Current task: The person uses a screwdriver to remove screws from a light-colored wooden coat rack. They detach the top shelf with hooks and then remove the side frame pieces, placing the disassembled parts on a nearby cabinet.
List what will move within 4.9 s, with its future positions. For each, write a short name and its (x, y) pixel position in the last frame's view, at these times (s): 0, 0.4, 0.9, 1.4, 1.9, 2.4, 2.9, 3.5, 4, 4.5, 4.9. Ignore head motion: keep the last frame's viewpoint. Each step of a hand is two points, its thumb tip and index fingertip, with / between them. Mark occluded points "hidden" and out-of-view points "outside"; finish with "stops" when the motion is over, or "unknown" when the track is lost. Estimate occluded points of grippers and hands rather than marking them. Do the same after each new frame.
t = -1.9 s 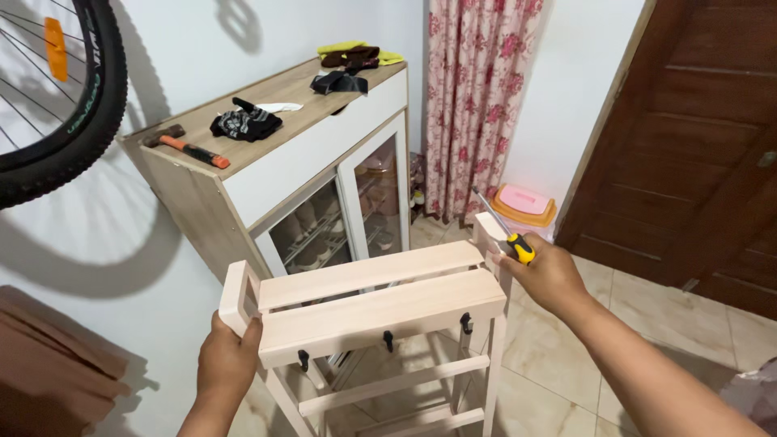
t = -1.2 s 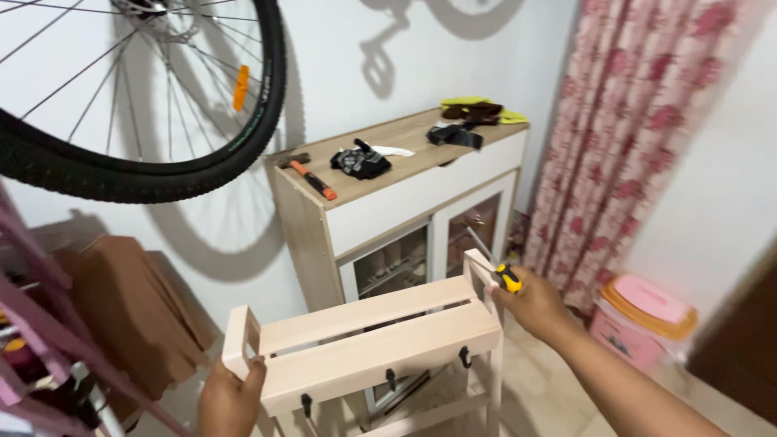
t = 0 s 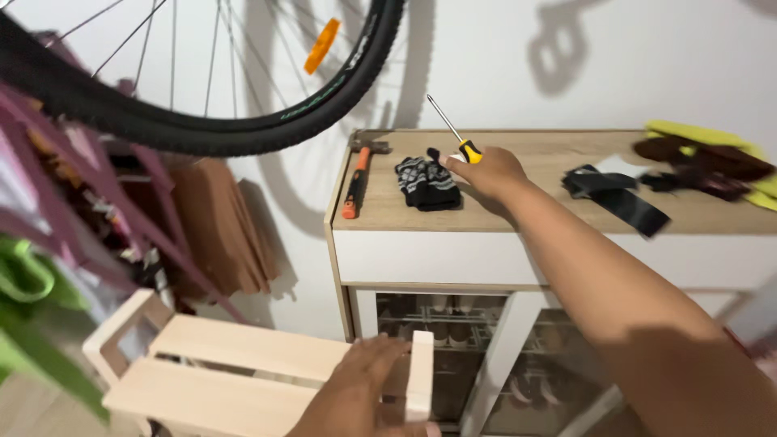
light wooden coat rack with hooks: (261, 386) (298, 383) (340, 424) (329, 424) (345, 390) (349, 375) (349, 368) (364, 393) (349, 422) outside outside
yellow and black screwdriver: (465, 146) (423, 144) (561, 163) (629, 147) (702, 130) (616, 183) (690, 125) (697, 79) (534, 349) (534, 386) (550, 397)
black patterned gloves with white cloth: (427, 182) (419, 175) (554, 195) (685, 162) (683, 181) (671, 186) stops
black strap with white piece: (613, 194) (613, 194) (613, 194) (613, 194) (613, 194) (623, 202) (671, 164) (687, 174) stops
left hand: (422, 421)/(402, 336) (416, 368)/(387, 322) (430, 387)/(391, 340) (428, 343)/(399, 321) (485, 320)/(453, 301) (484, 316)/(454, 302) (480, 297)/(443, 281) (372, 295)/(342, 286) (196, 357)/(158, 341) (205, 368)/(197, 357) (180, 395)/(175, 385)
right hand: (442, 163)/(467, 174) (421, 177)/(425, 159) (547, 187)/(562, 170) (682, 131)/(702, 120) (667, 157)/(718, 143) (605, 213)/(618, 188) (666, 157)/(685, 149) (661, 98)/(694, 108) (492, 372)/(501, 358) (498, 399)/(509, 390) (508, 408)/(522, 400)

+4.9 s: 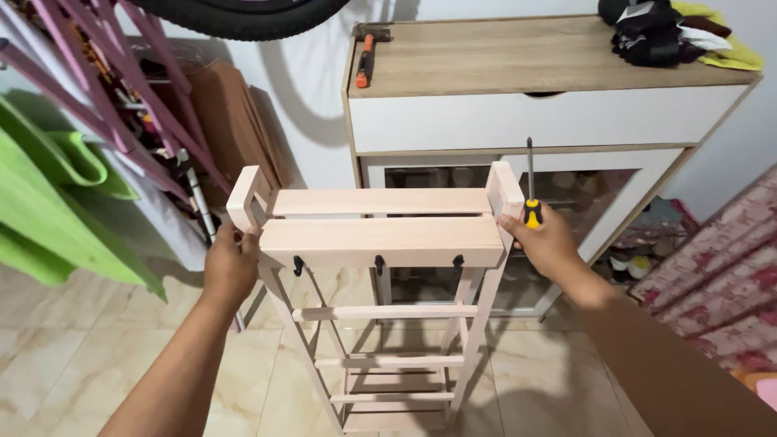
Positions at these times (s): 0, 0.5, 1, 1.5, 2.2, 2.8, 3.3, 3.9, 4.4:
light wooden coat rack with hooks: (380, 289) (381, 307) (399, 325) (407, 330) stops
yellow and black screwdriver: (532, 206) (520, 221) (524, 242) (545, 301) (583, 273) (571, 273) (563, 278) (563, 277) (571, 279)
left hand: (253, 227)/(244, 226) (256, 264)/(238, 262) (357, 289)/(328, 267) outside (470, 264)/(457, 242) (497, 209)/(468, 206) (485, 221)/(466, 217) stops
right hand: (502, 217)/(511, 216) (494, 242)/(509, 237) (502, 260)/(515, 251) (527, 307)/(523, 309) (576, 287)/(578, 288) (587, 285)/(576, 274) (581, 288)/(562, 283) (583, 287)/(563, 284) (583, 271)/(572, 287)

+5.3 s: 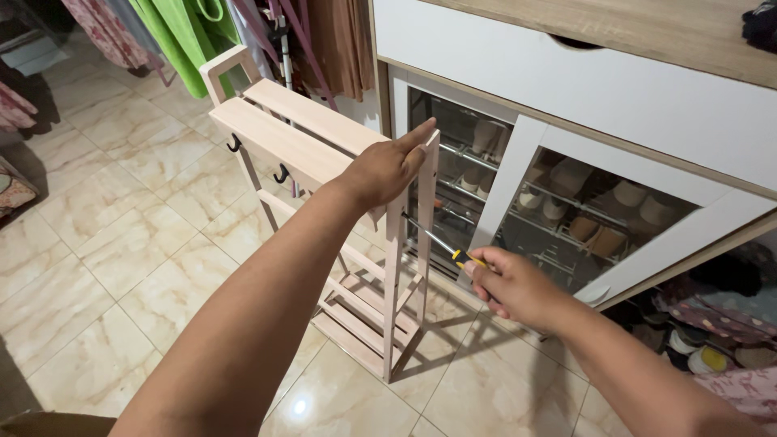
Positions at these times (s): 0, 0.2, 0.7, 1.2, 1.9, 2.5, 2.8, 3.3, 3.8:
left hand: (422, 150)/(432, 117) (421, 152)/(431, 120) (423, 151)/(431, 120) (425, 150)/(434, 120) (423, 152)/(433, 121) (377, 246)/(343, 219) (408, 252)/(392, 252) stops
right hand: (470, 268)/(461, 266) (469, 274)/(472, 253) (472, 275)/(467, 258) (472, 274)/(465, 273) (465, 278)/(463, 253) (477, 265)/(469, 272) (479, 267)/(468, 273) (479, 263)/(467, 262) (480, 267)/(467, 260)

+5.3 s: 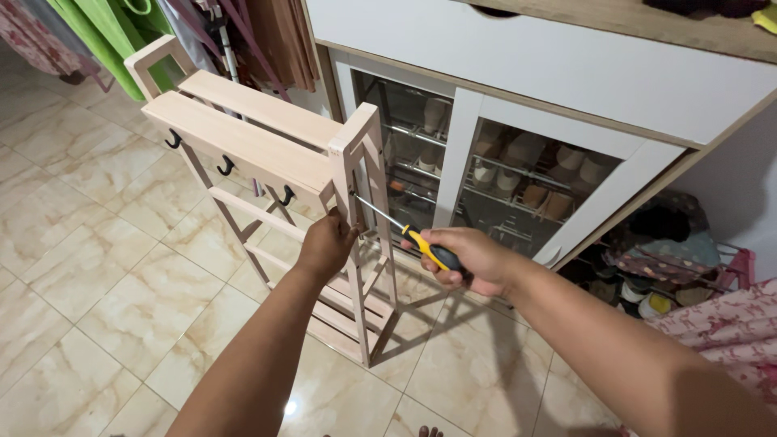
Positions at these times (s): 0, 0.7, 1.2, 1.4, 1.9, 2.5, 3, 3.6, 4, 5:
right hand: (424, 232)/(403, 245) (421, 234)/(423, 221) (429, 236)/(431, 219) (427, 228)/(424, 222) (424, 238)/(427, 218) (427, 236)/(428, 230) (426, 238)/(428, 229) (426, 233)/(425, 243) stops

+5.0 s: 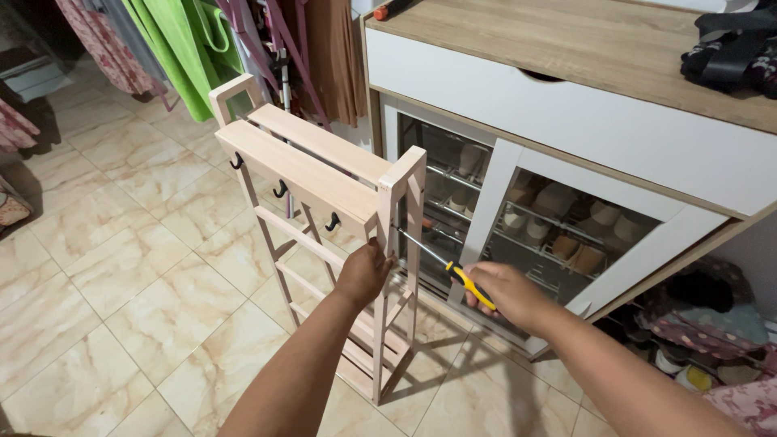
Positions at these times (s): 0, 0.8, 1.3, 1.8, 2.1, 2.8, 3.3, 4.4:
right hand: (464, 272)/(458, 277) (462, 280)/(467, 259) (466, 282)/(465, 266) (472, 268)/(461, 276) (467, 279)/(472, 260) (475, 267)/(465, 265) (466, 274)/(460, 277) (466, 274)/(470, 258)

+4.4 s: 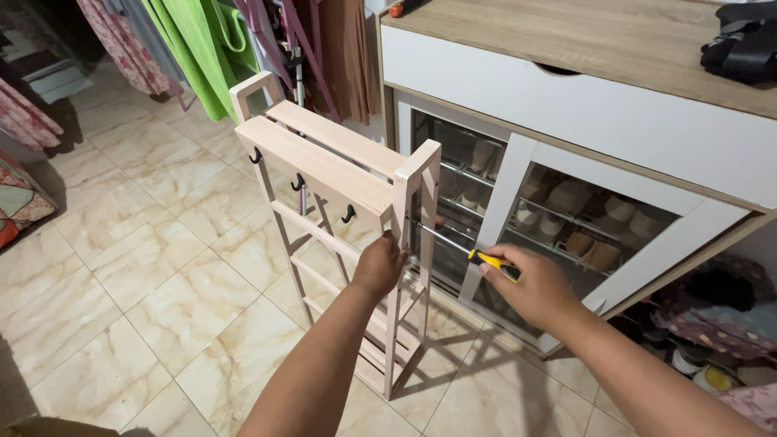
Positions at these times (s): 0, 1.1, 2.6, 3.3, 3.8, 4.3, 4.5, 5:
yellow and black screwdriver: (477, 255) (478, 262) (481, 259) (478, 270) (493, 286) (477, 315) (469, 316) (458, 306)
left hand: (407, 252)/(395, 252) (408, 253)/(394, 255) (483, 260)/(484, 259) (487, 274)/(485, 258) (503, 293)/(503, 273) (488, 323)/(487, 303) (478, 324)/(476, 306) (467, 312)/(466, 295)
right hand: (483, 267)/(486, 251) (481, 278)/(487, 256) (513, 275)/(503, 274) (437, 230)/(441, 239) (416, 224)/(419, 235) (419, 231)/(425, 228) stops

